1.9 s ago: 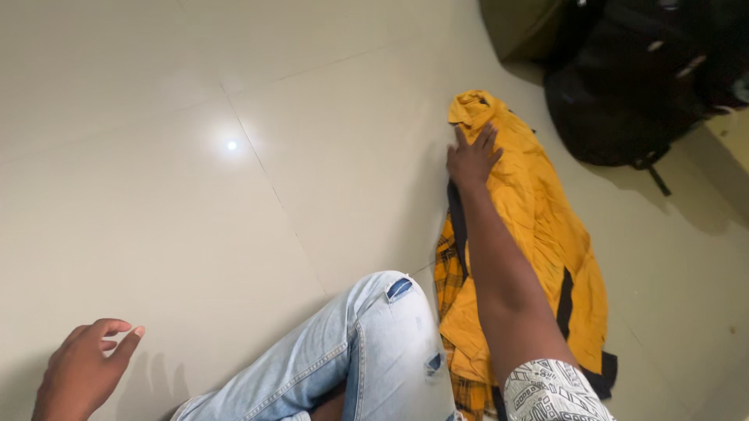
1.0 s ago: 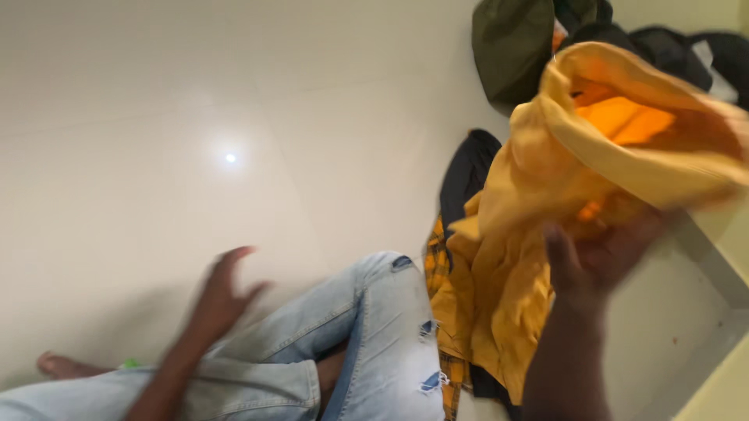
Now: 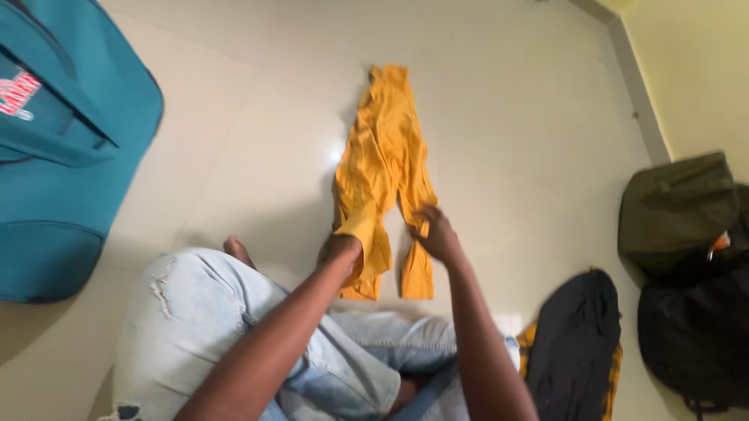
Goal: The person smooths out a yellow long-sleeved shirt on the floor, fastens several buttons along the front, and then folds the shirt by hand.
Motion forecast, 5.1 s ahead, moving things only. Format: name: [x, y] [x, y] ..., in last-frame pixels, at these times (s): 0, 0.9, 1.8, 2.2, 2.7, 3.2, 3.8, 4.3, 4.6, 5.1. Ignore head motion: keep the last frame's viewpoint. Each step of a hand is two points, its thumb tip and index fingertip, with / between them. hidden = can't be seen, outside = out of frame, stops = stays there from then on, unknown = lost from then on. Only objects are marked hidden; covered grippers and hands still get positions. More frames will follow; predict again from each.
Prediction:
yellow long-sleeved shirt: [377, 175] [392, 170] [400, 173] [410, 190] [360, 186] [369, 178] [387, 179] [394, 166] [390, 165] [401, 174]
left hand: [366, 204]/[347, 208] [358, 255]/[344, 239] [370, 222]/[382, 225] [280, 165]/[278, 152] [307, 199]/[304, 167] [327, 185]/[325, 154] [337, 180]/[328, 150] [360, 198]/[336, 194] [356, 184]/[349, 196] [328, 163]/[324, 157]
right hand: [408, 229]/[416, 214] [387, 247]/[392, 242] [385, 233]/[381, 220] [493, 221]/[488, 211] [431, 229]/[430, 225] [437, 203]/[443, 187] [426, 208]/[438, 188] [372, 248]/[387, 242] [397, 241]/[397, 228] [504, 234]/[496, 229]

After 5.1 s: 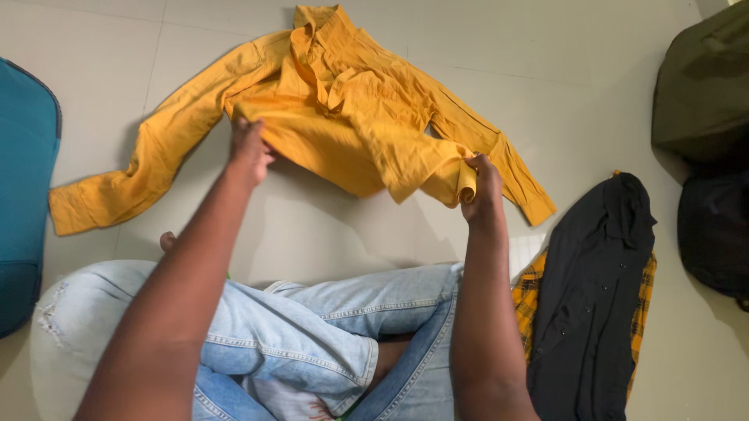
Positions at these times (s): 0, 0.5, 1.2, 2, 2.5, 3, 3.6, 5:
yellow long-sleeved shirt: [345, 117] [344, 161] [343, 154] [348, 129] [351, 154] [349, 145] [348, 143] [353, 147]
left hand: [265, 123]/[263, 119] [288, 241]/[291, 223] [348, 246]/[352, 204] [299, 155]/[289, 119] [294, 260]/[298, 223] [328, 229]/[318, 221] [334, 212]/[326, 199] [349, 217]/[344, 210]
right hand: [474, 159]/[467, 156] [399, 225]/[405, 212] [409, 163]/[404, 156] [411, 122]/[422, 100] [425, 229]/[430, 212] [369, 223]/[372, 220] [354, 219]/[360, 211] [370, 212]/[363, 210]

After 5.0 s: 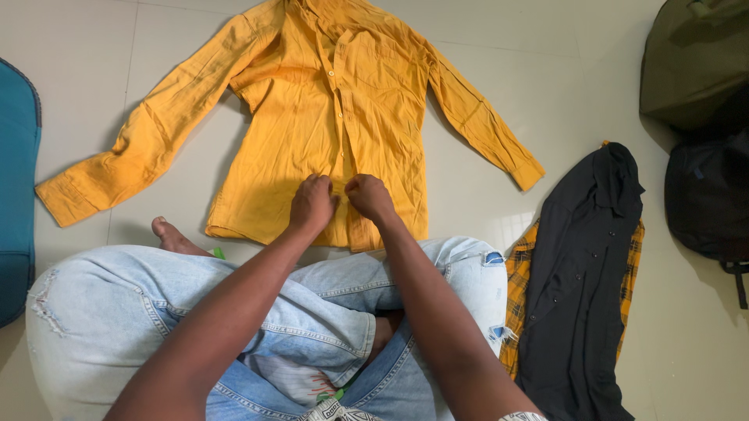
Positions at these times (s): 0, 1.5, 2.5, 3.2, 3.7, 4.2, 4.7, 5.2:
right hand: [354, 191]/[348, 188] [351, 188]/[347, 184] [342, 186]/[344, 191] [351, 182]/[351, 172] [346, 184]/[348, 180] [341, 189]/[347, 190] stops

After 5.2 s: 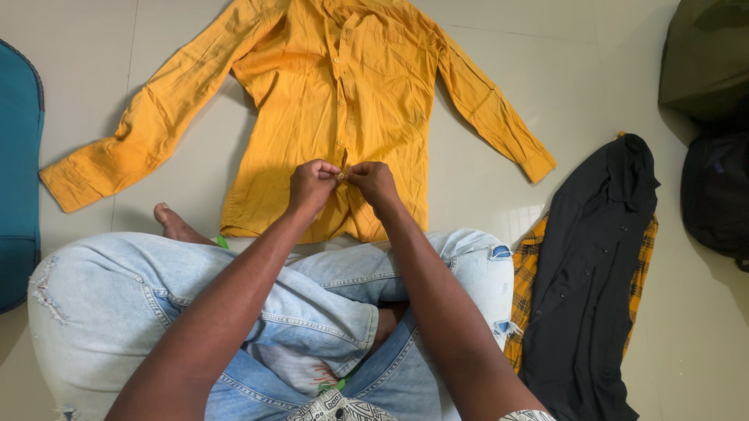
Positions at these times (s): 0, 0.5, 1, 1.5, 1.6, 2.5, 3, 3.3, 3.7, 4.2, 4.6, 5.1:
left hand: [336, 178]/[338, 172] [337, 176]/[337, 172] [338, 180]/[337, 171] [334, 177]/[337, 170] [337, 174]/[339, 170] [335, 173]/[338, 168] [337, 173]/[335, 170] [337, 172]/[336, 170] [335, 172]/[334, 169] [338, 166]/[338, 171] [333, 170]/[335, 169] [334, 171]/[326, 159]

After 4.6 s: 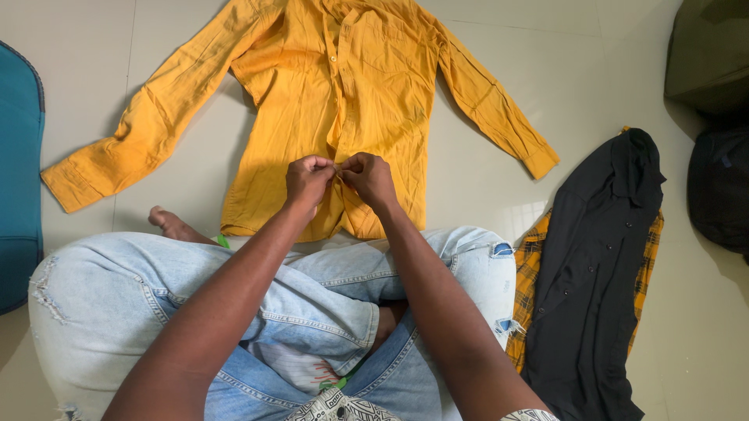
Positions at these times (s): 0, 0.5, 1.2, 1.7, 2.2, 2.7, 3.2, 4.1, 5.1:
left hand: [333, 168]/[335, 166] [334, 168]/[326, 156] [322, 172]/[318, 171] [302, 192]/[302, 189] [297, 206]/[296, 206] [255, 161]/[225, 145] [239, 178]/[219, 165] [326, 224]/[331, 219] [345, 151]/[339, 146]
right hand: [342, 172]/[344, 171] [345, 169]/[344, 166] [363, 185]/[373, 179] [377, 186]/[381, 174] [342, 219]/[337, 207] [402, 178]/[415, 182] [438, 179]/[453, 159] [360, 229]/[368, 228] [350, 166]/[363, 152]

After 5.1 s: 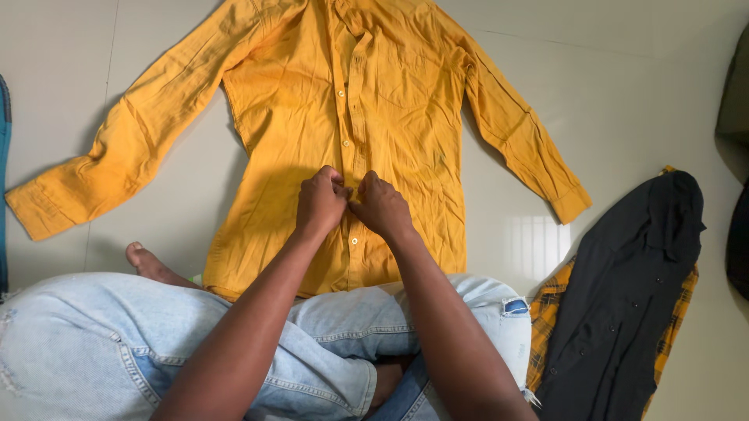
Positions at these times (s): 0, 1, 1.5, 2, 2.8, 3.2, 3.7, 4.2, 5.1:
left hand: [346, 188]/[339, 182] [351, 186]/[345, 183] [352, 190]/[353, 184] [355, 191]/[355, 186] [353, 190]/[353, 186] [354, 189]/[351, 187] [357, 186]/[353, 188] [351, 186]/[349, 186] [342, 187]/[340, 181]
right hand: [351, 203]/[365, 189] [372, 191]/[371, 195] [371, 188]/[371, 185] [370, 189]/[369, 186] [367, 191]/[370, 182] [367, 188]/[367, 179] [361, 185]/[367, 179] [363, 190]/[366, 183] [371, 191]/[370, 181]

